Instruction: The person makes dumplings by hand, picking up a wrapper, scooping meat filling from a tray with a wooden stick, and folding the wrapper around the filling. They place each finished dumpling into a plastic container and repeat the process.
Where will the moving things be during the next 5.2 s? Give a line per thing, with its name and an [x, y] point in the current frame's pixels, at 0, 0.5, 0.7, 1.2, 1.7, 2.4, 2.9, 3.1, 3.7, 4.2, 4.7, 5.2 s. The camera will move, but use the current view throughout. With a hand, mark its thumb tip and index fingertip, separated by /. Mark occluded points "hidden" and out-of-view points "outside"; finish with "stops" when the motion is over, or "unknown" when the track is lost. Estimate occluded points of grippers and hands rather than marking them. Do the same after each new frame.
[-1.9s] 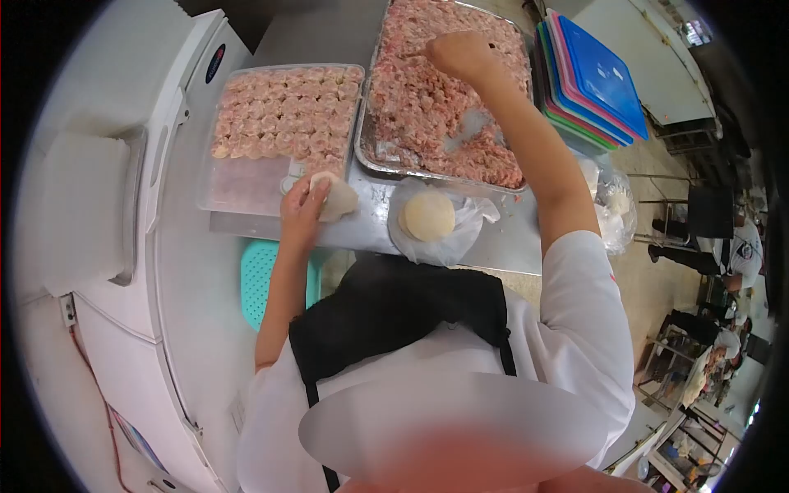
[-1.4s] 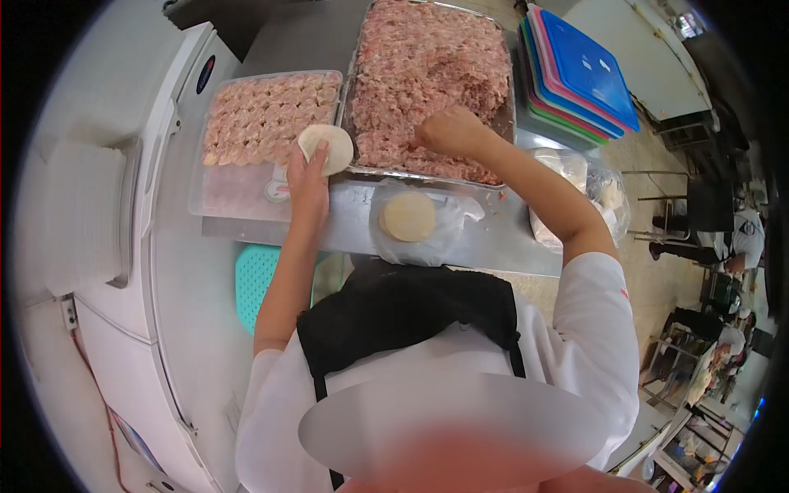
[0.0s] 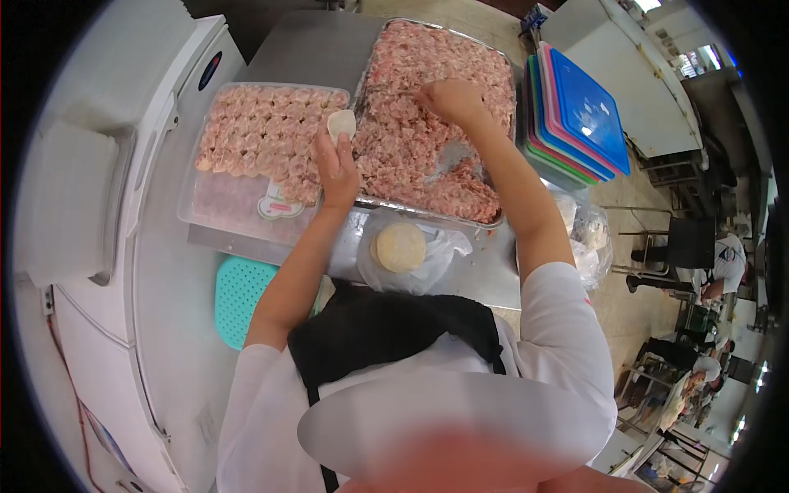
wooden stick: [397, 94] [431, 174] [469, 115] [444, 181] [431, 114] [446, 92] [412, 168] [453, 138] [433, 145] [461, 176] [453, 157] [394, 201]
round dumpling wrapper: [341, 124] [342, 126] [343, 127] [346, 128] [348, 128] [345, 130] [350, 128] [353, 130] [351, 129] [354, 134] [334, 175] [355, 241]
left hand: [345, 134]/[330, 123] [342, 135]/[329, 123] [342, 135]/[330, 120] [345, 134]/[334, 120] [346, 134]/[336, 122] [342, 134]/[330, 124] [349, 136]/[336, 123] [348, 136]/[337, 122] [347, 135]/[340, 121] [347, 135]/[342, 124] [323, 159]/[329, 155] [349, 226]/[360, 221]
right hand: [424, 96]/[433, 97] [451, 171]/[467, 170] [497, 119]/[505, 124] [467, 187]/[470, 186] [447, 118]/[453, 121] [461, 104]/[468, 106] [427, 165]/[432, 160] [471, 135]/[480, 136] [471, 150]/[480, 149] [482, 188]/[485, 189] [466, 163]/[479, 164] [398, 196]/[409, 196]

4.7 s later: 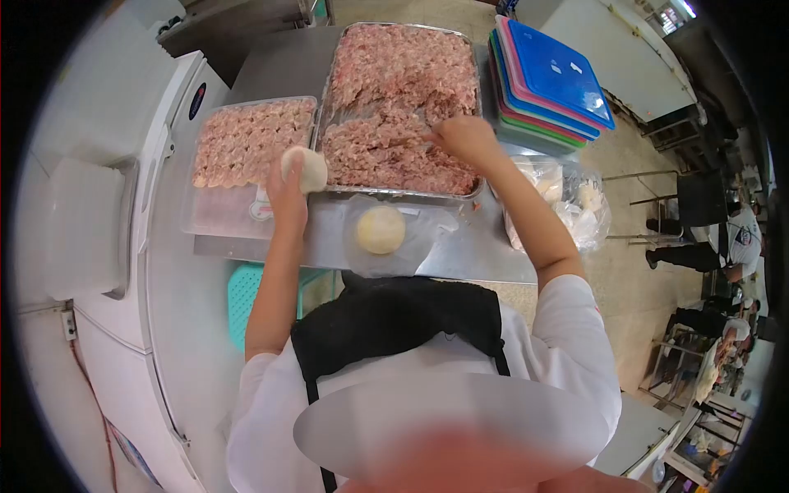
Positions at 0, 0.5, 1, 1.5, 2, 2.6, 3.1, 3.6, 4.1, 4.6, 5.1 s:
wooden stick: [417, 136] [362, 184] [382, 143] [387, 186] [383, 148] [432, 130] [412, 139] [449, 125] [402, 146] [429, 143] [398, 168]
round dumpling wrapper: [304, 169] [335, 229] [350, 157] [302, 130] [337, 137] [390, 125] [373, 148] [377, 137] [366, 147] [390, 164] [354, 165]
left hand: [291, 156]/[298, 153] [328, 215]/[339, 210] [320, 136]/[348, 129] [263, 119]/[290, 104] [289, 119]/[324, 107] [412, 132]/[390, 85] [388, 157]/[384, 133] [399, 153]/[385, 117] [386, 161]/[373, 148] [402, 180]/[391, 124] [367, 179]/[363, 156]
right hand: [429, 139]/[444, 139] [365, 179]/[377, 178] [400, 155]/[394, 163] [391, 189]/[408, 191] [416, 168]/[416, 155] [465, 151]/[453, 152] [446, 148]/[439, 138] [482, 138]/[473, 130] [446, 168]/[438, 153] [458, 161]/[454, 151] [439, 183]/[437, 169]

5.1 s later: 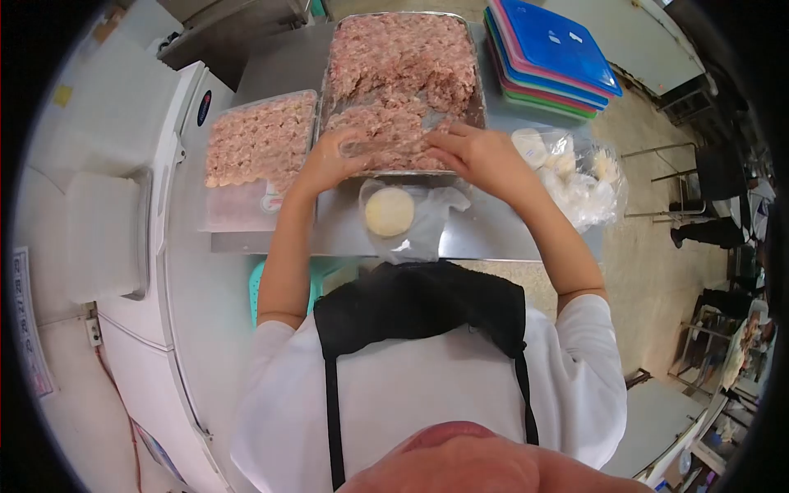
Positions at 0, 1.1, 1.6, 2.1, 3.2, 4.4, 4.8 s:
wooden stick: [392, 144] [378, 163] [404, 165] [402, 153] [389, 138] [421, 153] [383, 162]
round dumpling wrapper: [354, 148] [262, 196] [255, 186] hidden hidden hidden hidden
round dumpling wrapper: hidden hidden hidden [395, 210] [301, 187] [335, 114] [294, 141]
left hand: [367, 160]/[361, 138] [272, 205]/[253, 170] [276, 203]/[263, 162] [397, 227]/[393, 202] [291, 185]/[298, 176] [317, 106]/[332, 99] [287, 139]/[287, 131]
right hand: [435, 154]/[432, 142] [396, 206]/[404, 195] [422, 170]/[426, 162] [405, 155]/[419, 154] [419, 127]/[425, 127] [438, 159]/[446, 156] [397, 165]/[415, 168]

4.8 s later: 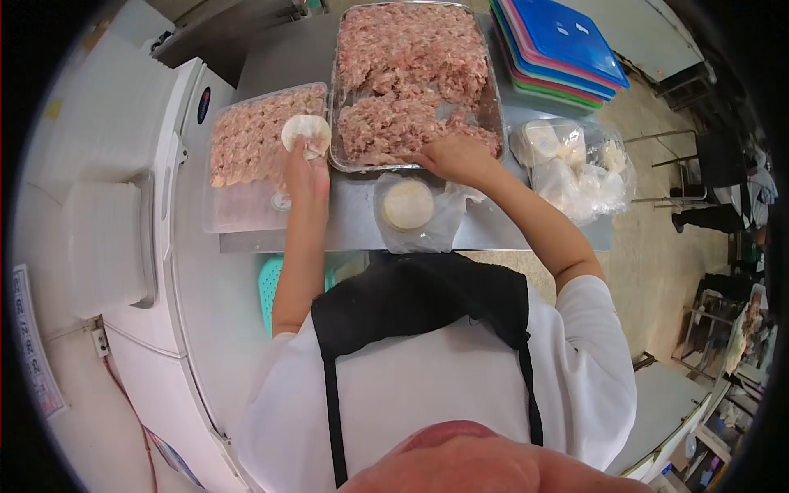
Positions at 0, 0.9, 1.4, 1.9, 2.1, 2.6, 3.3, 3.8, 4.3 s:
wooden stick: [402, 155] [421, 149] [405, 111] [410, 135] [434, 113] [432, 123] [438, 138] [389, 158] [357, 173]
round dumpling wrapper: [307, 136] [335, 123] [360, 113] [323, 106] [371, 118] [387, 124] [395, 136] [344, 166] [249, 199]
left hand: [301, 134]/[299, 126] [291, 117]/[328, 102] [320, 95]/[361, 87] [338, 112]/[303, 70] [387, 126]/[372, 79] [409, 134]/[397, 122] [423, 151]/[410, 133] [369, 178]/[357, 155] [256, 210]/[243, 188]
right hand: [417, 159]/[433, 161] [441, 153]/[455, 161] [454, 137]/[444, 120] [429, 144]/[419, 135] [473, 117]/[466, 111] [475, 137]/[466, 124] [482, 146]/[473, 131] [442, 159]/[437, 145] [388, 195]/[389, 179]

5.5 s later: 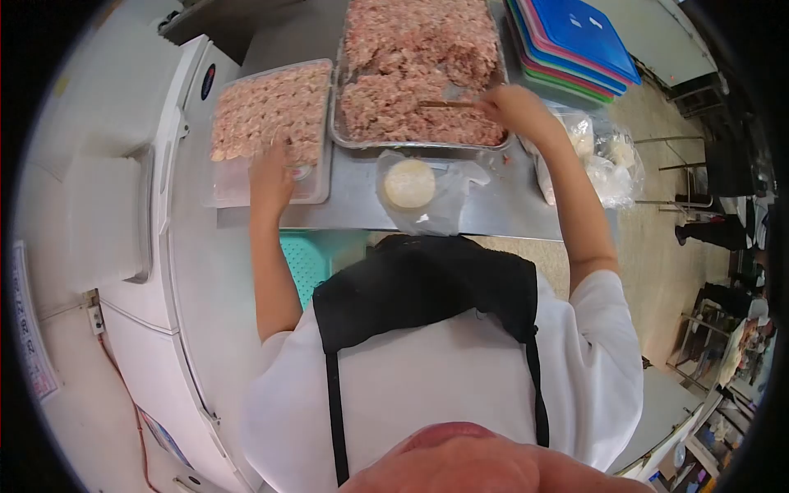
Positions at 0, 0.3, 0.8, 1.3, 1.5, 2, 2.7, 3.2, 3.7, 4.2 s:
wooden stick: [449, 105] [456, 131] [445, 117] [417, 109] [416, 98] [427, 97] [423, 105] [422, 105] [443, 112] [474, 107]
round dumpling wrapper: hidden [418, 181] [418, 181] [380, 145] [385, 92] [375, 83] [381, 91] [385, 100] [413, 104] [393, 109]
left hand: [284, 169]/[283, 135] [405, 181]/[408, 162] [421, 181]/[416, 177] [371, 133]/[377, 124] [348, 70]/[381, 64] [334, 53]/[384, 58] [409, 118]/[416, 89] [405, 109]/[389, 96] [433, 121]/[424, 91] [419, 122]/[399, 94]
right hand: [485, 111]/[493, 109] [473, 127]/[480, 127] [455, 116]/[462, 119] [439, 117]/[443, 125] [434, 104]/[433, 109] [464, 120]/[463, 105] [456, 129]/[455, 128] [463, 124]/[453, 108] [480, 124]/[468, 112] [501, 110]/[497, 103]

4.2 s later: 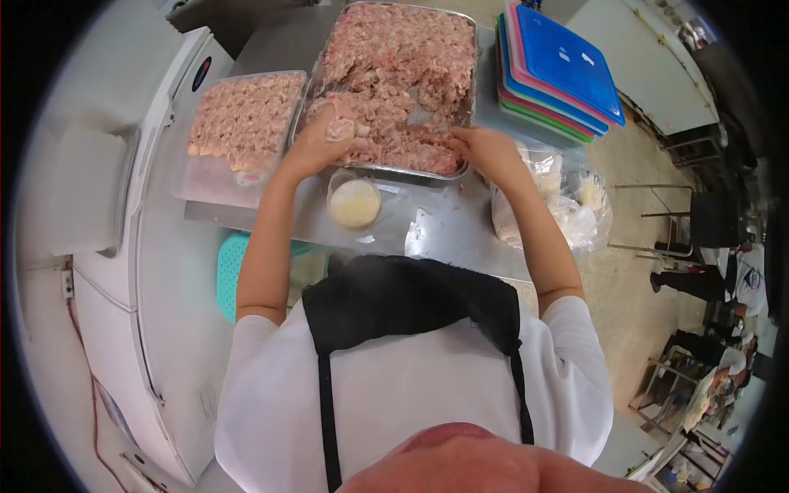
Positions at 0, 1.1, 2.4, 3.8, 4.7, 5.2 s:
wooden stick: [429, 133] [263, 165] [404, 132] [339, 162] [356, 117] [397, 98]
round dumpling wrapper: [341, 129] [201, 162] hidden hidden hidden hidden
round dumpling wrapper: hidden hidden [350, 207] [259, 133] [324, 100] [349, 81]
left hand: [364, 145]/[353, 114] [207, 177]/[203, 154] [347, 176]/[350, 163] [247, 130]/[254, 121] [283, 74]/[331, 73] [364, 96]/[354, 65]
right hand: [455, 139]/[455, 131] [284, 194]/[293, 174] [432, 138]/[441, 142] [355, 160]/[364, 161] [394, 147]/[398, 132] [426, 124]/[423, 138]

